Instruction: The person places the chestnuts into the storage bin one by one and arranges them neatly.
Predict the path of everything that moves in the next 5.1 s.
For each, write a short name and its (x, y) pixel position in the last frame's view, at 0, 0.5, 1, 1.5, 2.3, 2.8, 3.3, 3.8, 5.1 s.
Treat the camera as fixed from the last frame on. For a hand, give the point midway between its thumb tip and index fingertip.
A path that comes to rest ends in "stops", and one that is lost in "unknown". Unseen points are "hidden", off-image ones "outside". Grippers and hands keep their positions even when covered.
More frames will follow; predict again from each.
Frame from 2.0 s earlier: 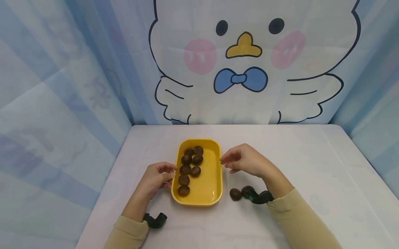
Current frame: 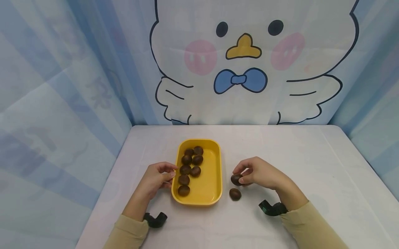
dark brown chestnut: (238, 180) (225, 171) (208, 172) (197, 176) (195, 179) stops
right hand: (237, 177) (225, 169) (209, 170) (197, 175) (195, 179) (197, 178) (199, 171) (211, 168) (234, 188)

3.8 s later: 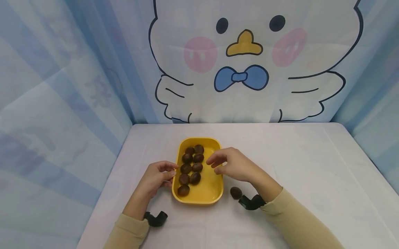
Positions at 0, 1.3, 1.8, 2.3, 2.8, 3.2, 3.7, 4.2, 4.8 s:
brown chestnut: (236, 193) (236, 193) (236, 193) (238, 191) (236, 185) (230, 181) (216, 176) (203, 180) (196, 187)
right hand: (212, 167) (235, 187) (234, 192) (236, 189) (234, 184) (230, 179) (215, 175) (203, 179) (196, 187)

